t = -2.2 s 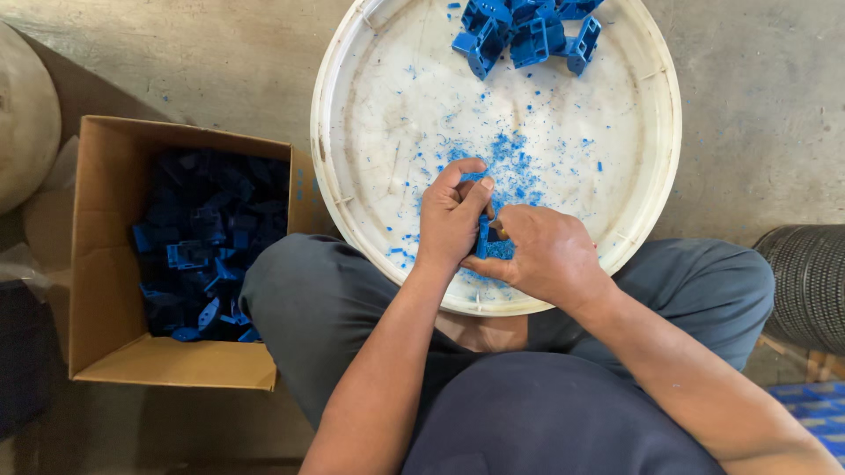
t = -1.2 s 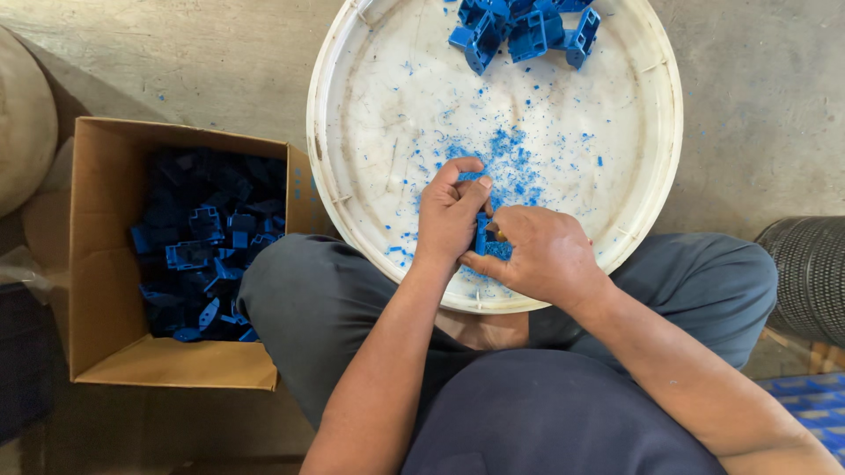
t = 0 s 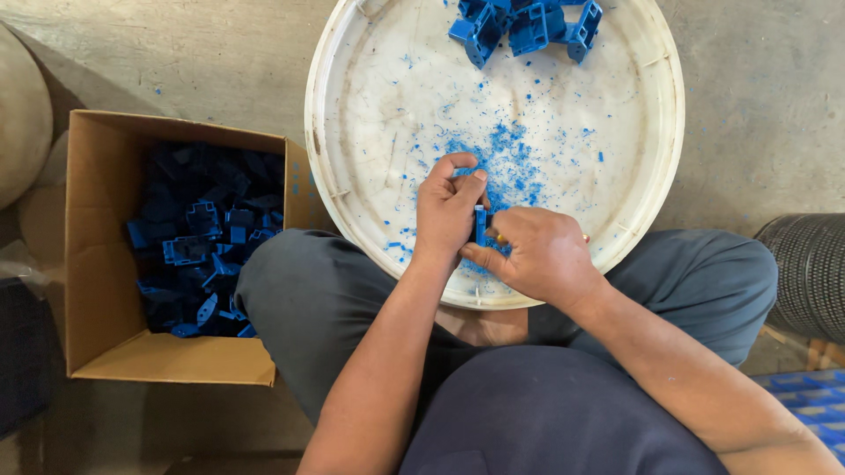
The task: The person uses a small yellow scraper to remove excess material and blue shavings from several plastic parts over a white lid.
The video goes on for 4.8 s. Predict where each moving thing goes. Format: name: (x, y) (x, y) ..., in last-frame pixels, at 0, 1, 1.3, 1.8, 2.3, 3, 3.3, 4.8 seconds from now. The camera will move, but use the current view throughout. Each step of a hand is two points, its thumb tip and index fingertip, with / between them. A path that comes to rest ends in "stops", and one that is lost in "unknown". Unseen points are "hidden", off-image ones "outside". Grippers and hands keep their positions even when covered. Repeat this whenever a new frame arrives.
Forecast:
blue plastic part: (481, 226) (482, 227) (480, 227) (477, 224) (488, 211) (488, 218) (489, 215) (492, 208)
small yellow scraper: (495, 235) (497, 237) (495, 240) (496, 242) (529, 207) (513, 212) (514, 206) (513, 223)
left hand: (484, 174)/(481, 164) (485, 176)/(482, 163) (484, 175)/(481, 163) (478, 174)/(472, 164) (474, 166)/(491, 199) (478, 171)/(476, 206) stops
right hand: (466, 258)/(505, 245) (466, 259)/(503, 244) (464, 259)/(503, 247) (464, 257)/(505, 253) (493, 229)/(518, 209) (473, 258)/(516, 222) (473, 258)/(515, 212) (482, 239)/(520, 239)

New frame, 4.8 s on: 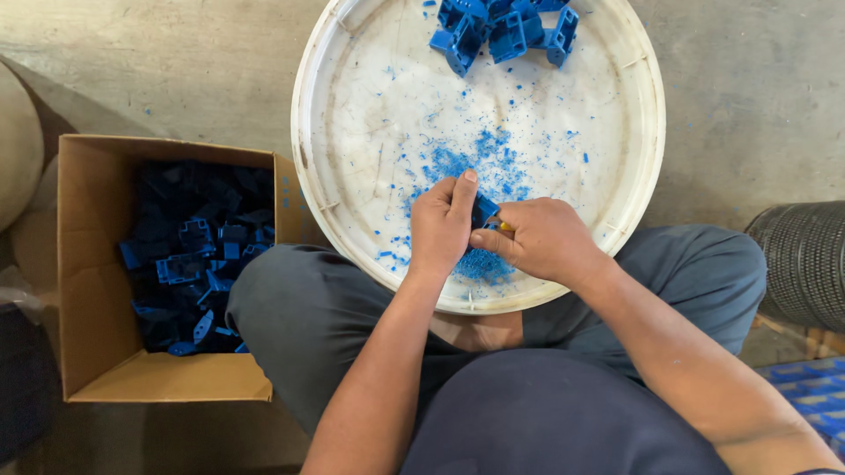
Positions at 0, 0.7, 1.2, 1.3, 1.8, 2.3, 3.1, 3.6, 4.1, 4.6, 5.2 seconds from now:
blue plastic part: (482, 211) (480, 205) (479, 200) (480, 199) (462, 218) (471, 218) (470, 219) (471, 219) (474, 217) (465, 215) (477, 222)
small yellow scraper: (503, 226) (507, 215) (502, 218) (502, 221) (479, 228) (480, 230) (485, 231) (486, 231) (491, 227) (512, 200) (506, 218)
left hand: (470, 173)/(465, 213) (467, 200)/(469, 196) (471, 204)/(469, 196) (473, 203)/(469, 196) (449, 168)/(450, 200) (457, 171)/(450, 196) (462, 171)/(452, 196) (462, 171)/(454, 197) (463, 172)/(456, 205) (446, 161)/(455, 198) (475, 176)/(474, 202)
right hand: (473, 243)/(512, 240) (473, 235)/(510, 229) (472, 230)/(512, 237) (473, 228)/(512, 240) (495, 224)/(484, 233) (485, 234)/(482, 226) (481, 239)/(482, 220) (482, 239)/(482, 219) (479, 240)/(481, 213) (516, 206)/(511, 188) (468, 261)/(498, 215)

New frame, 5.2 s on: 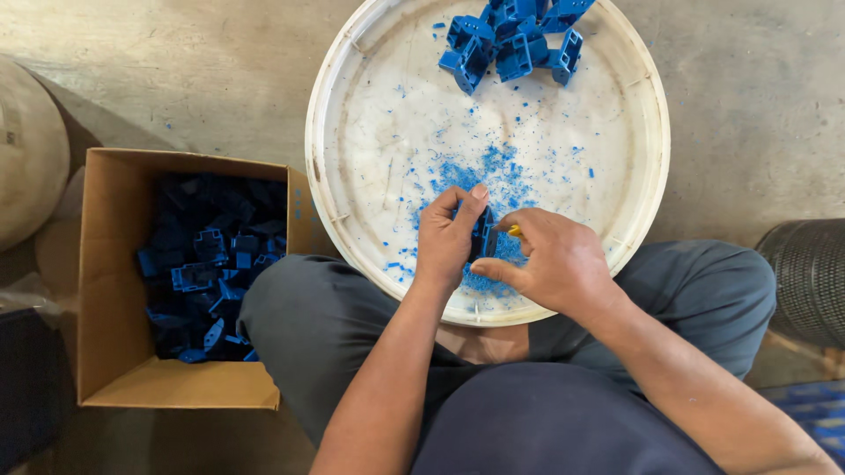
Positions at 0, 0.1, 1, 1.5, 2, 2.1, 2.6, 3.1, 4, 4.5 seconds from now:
small yellow scraper: (512, 231) (510, 231) (504, 235) (503, 241) (494, 246) (492, 254) (497, 248) (495, 250) (502, 241) hidden
left hand: (482, 190)/(481, 215) (481, 193)/(480, 218) (486, 193)/(480, 220) (485, 195)/(479, 221) (480, 191)/(475, 217) (475, 187)/(471, 214) (475, 188)/(473, 213) (473, 186)/(470, 213) (445, 185)/(462, 203) (441, 181)/(454, 209)
right hand: (475, 272)/(504, 228) (472, 271)/(503, 228) (473, 287)/(505, 238) (472, 277)/(504, 242) (468, 274)/(506, 256) (465, 271)/(499, 259) (467, 270)/(506, 256) (465, 270)/(499, 255) (473, 251)/(506, 259) (489, 254)/(498, 257)

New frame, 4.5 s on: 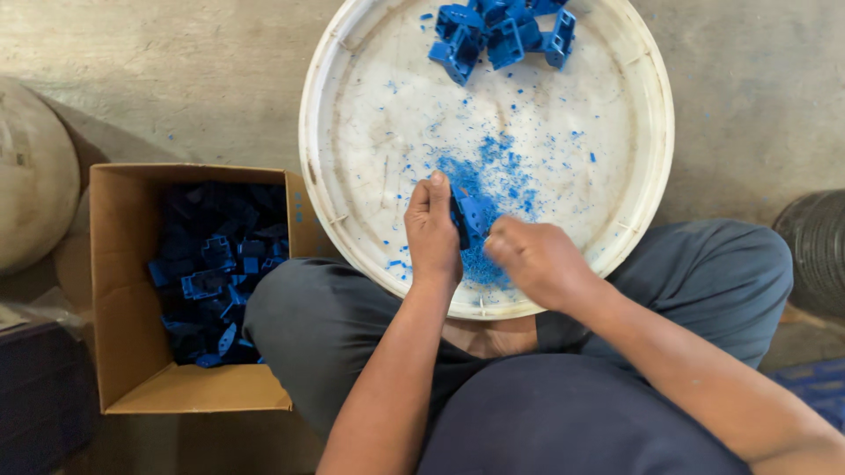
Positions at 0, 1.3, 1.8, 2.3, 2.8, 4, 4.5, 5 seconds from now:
blue plastic part: (467, 218) (475, 223) (475, 224) (476, 228) (475, 222) (478, 230) (473, 221) (499, 226)
small yellow scraper: hidden (502, 232) (497, 234) (498, 256) (511, 231) (507, 245) (514, 239) (528, 223)
left hand: (436, 173)/(451, 201) (459, 177)/(461, 202) (458, 178)/(459, 204) (466, 180)/(464, 206) (468, 182)/(473, 195) (458, 187)/(469, 206) (450, 187)/(458, 186) (489, 195)/(491, 195)
right hand: (488, 244)/(498, 247) (472, 261)/(496, 230) (472, 259)/(495, 233) (471, 267)/(506, 273) (489, 241)/(499, 240) (478, 261)/(516, 255) (484, 260)/(507, 256) (504, 231)/(526, 236)

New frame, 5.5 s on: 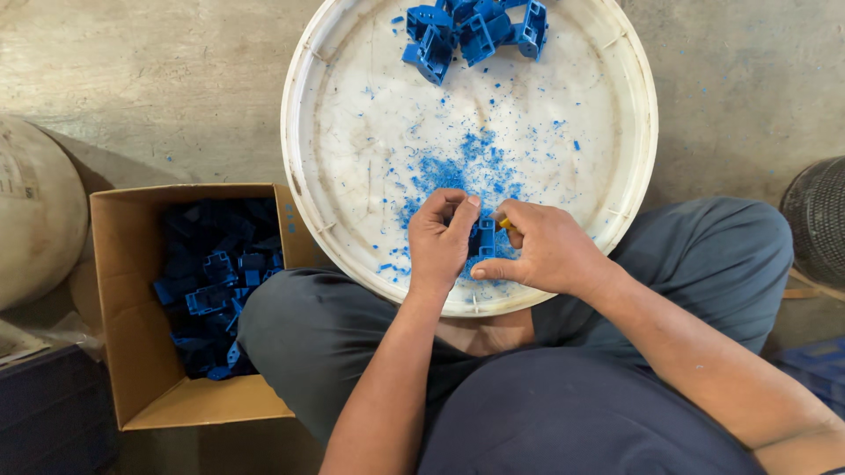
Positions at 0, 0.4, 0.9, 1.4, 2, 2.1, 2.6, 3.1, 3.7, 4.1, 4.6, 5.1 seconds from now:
small yellow scraper: (504, 223) (503, 227) (497, 247) (494, 255) (507, 222) (506, 221) (506, 225) (505, 229) (504, 239) (504, 221) (497, 229) (493, 242)
left hand: (474, 200)/(472, 205) (476, 204)/(470, 209) (475, 205)/(467, 213) (462, 197)/(457, 207) (451, 198)/(459, 214) (453, 196)/(459, 214) (459, 196)/(467, 212) (463, 202)/(465, 233) (463, 200)/(464, 231) (446, 194)/(458, 226) (451, 193)/(459, 225) (444, 191)/(453, 226)
right hand: (476, 282)/(501, 228) (472, 285)/(508, 240) (466, 275)/(500, 252) (466, 265)/(508, 263) (476, 254)/(503, 229) (476, 253)/(505, 228) (474, 256)/(509, 235) (475, 254)/(507, 231) (481, 248)/(509, 260) (474, 249)/(508, 226) (470, 252)/(508, 233) (468, 252)/(507, 255)

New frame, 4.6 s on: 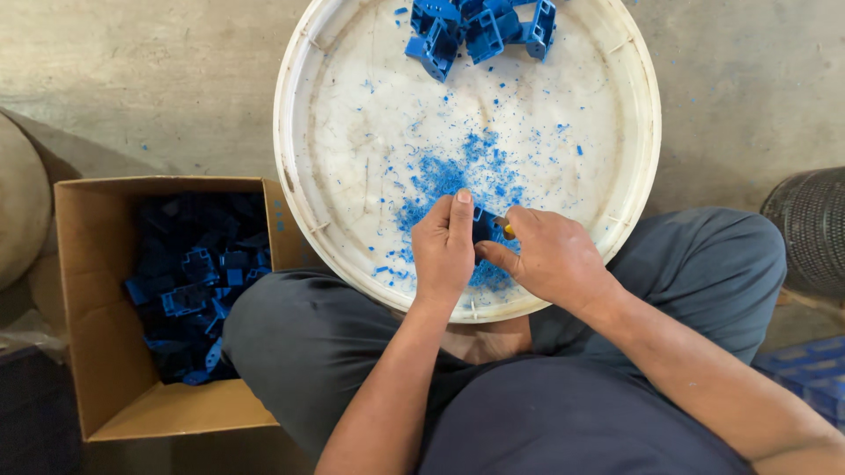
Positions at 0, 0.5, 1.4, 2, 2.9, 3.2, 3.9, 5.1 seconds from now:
left hand: (464, 192)/(470, 225) (455, 190)/(462, 226) (485, 215)/(476, 210) (486, 217)/(474, 210) (472, 201)/(478, 219) stops
right hand: (481, 253)/(518, 234) (478, 253)/(516, 257) (482, 248)/(522, 245) (486, 248)/(527, 256) (478, 279)/(510, 236) (477, 280)/(512, 237) (475, 282)/(512, 237) (473, 275)/(505, 239)

